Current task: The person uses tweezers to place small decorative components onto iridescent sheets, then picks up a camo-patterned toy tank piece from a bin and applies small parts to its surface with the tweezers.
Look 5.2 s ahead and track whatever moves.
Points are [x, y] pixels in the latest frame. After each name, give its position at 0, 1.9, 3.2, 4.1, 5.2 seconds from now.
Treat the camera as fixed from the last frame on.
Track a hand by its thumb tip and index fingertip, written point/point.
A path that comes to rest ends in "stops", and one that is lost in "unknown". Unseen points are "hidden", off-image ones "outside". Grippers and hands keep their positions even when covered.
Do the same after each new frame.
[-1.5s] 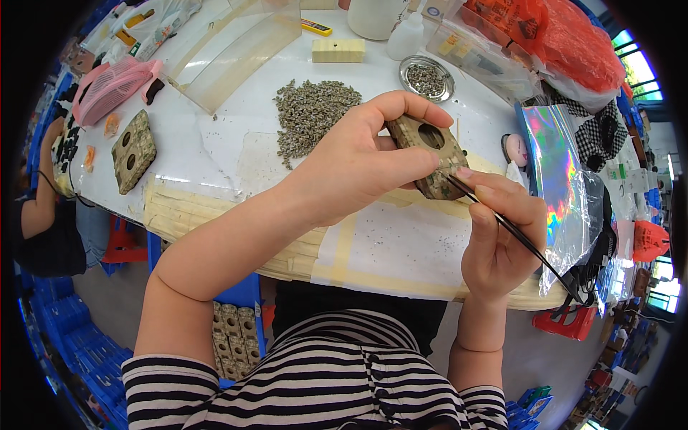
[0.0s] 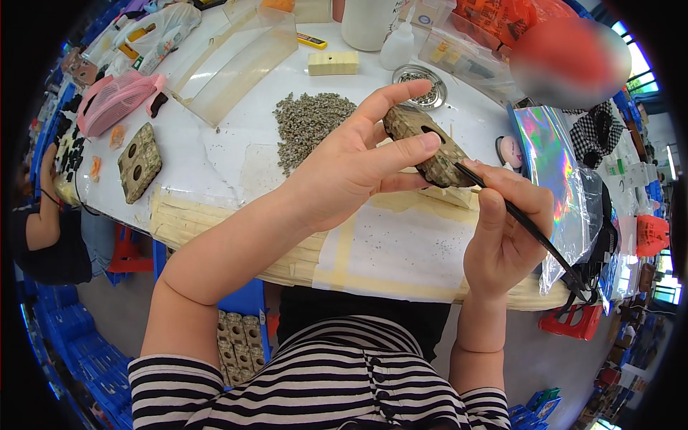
camo-patterned toy tank piece: [428, 145] hidden [430, 147] [434, 162] [433, 165]
black tweezers: [522, 220] [520, 218] [510, 237] [531, 221] [522, 219]
needle glue applicator with wooden handle: hidden hidden [475, 190] [499, 186] [488, 183]
right hand: [472, 192]/[485, 180] [475, 191]/[486, 182] [495, 199]/[504, 188] [507, 183]/[505, 180] [494, 179]/[495, 177]

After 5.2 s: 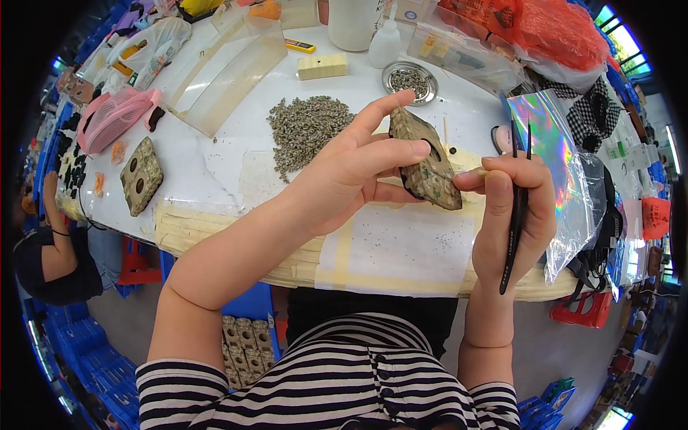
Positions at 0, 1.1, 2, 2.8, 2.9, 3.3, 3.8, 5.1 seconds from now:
camo-patterned toy tank piece: [426, 159] [409, 131] [413, 132] [412, 130] [413, 128] [418, 128] [416, 129] [407, 132]
black tweezers: [518, 207] [497, 206] [542, 225] [538, 227] [537, 227] [539, 221] [535, 225] [494, 212]
left hand: [425, 146]/[409, 104] [395, 122]/[399, 86] [403, 121]/[404, 92] [394, 113]/[407, 91] [394, 112]/[407, 90] [398, 112]/[410, 88] [400, 114]/[412, 87] [388, 114]/[401, 96]
right hand: [487, 169]/[488, 166] [478, 177]/[488, 172] [543, 184]/[535, 186] [542, 186]/[535, 187] [541, 187]/[534, 188] [538, 181]/[533, 182] [533, 184]/[528, 186] [474, 179]/[483, 172]

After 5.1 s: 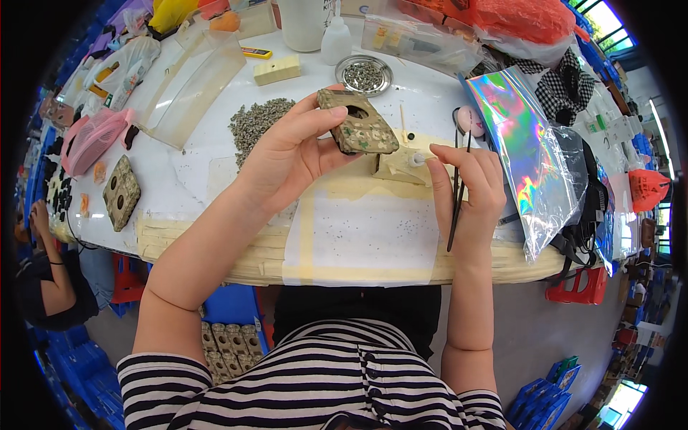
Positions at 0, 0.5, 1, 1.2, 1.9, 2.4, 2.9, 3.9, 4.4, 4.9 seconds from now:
camo-patterned toy tank piece: [358, 123] [371, 134] [377, 147] [376, 142] [381, 148] [379, 149] [379, 149] [362, 128] stops
black tweezers: [458, 193] [517, 198] [490, 181] [509, 185] [499, 186] [471, 173] [472, 174] [454, 193] [453, 270] [473, 248]
needle glue applicator with wooden handle: [429, 159] [488, 155] [453, 150] [477, 149] [447, 152] [429, 143] [429, 144] [428, 156] [430, 164] [430, 164]
left hand: [334, 107]/[351, 89] [345, 115]/[362, 95] [354, 125]/[368, 104] [350, 119]/[365, 100] [350, 124]/[372, 108] [354, 127]/[373, 110] [353, 127]/[372, 108] [334, 106]/[356, 101] [324, 109]/[357, 106] [322, 107]/[355, 107]
right hand: [434, 162]/[441, 153] [493, 154]/[493, 148] [471, 143]/[459, 140] [482, 146]/[478, 144] [464, 150]/[463, 143] [436, 134]/[432, 136] [436, 135]/[431, 136] [434, 157]/[446, 148] [428, 255]/[442, 240] [443, 242]/[447, 236]

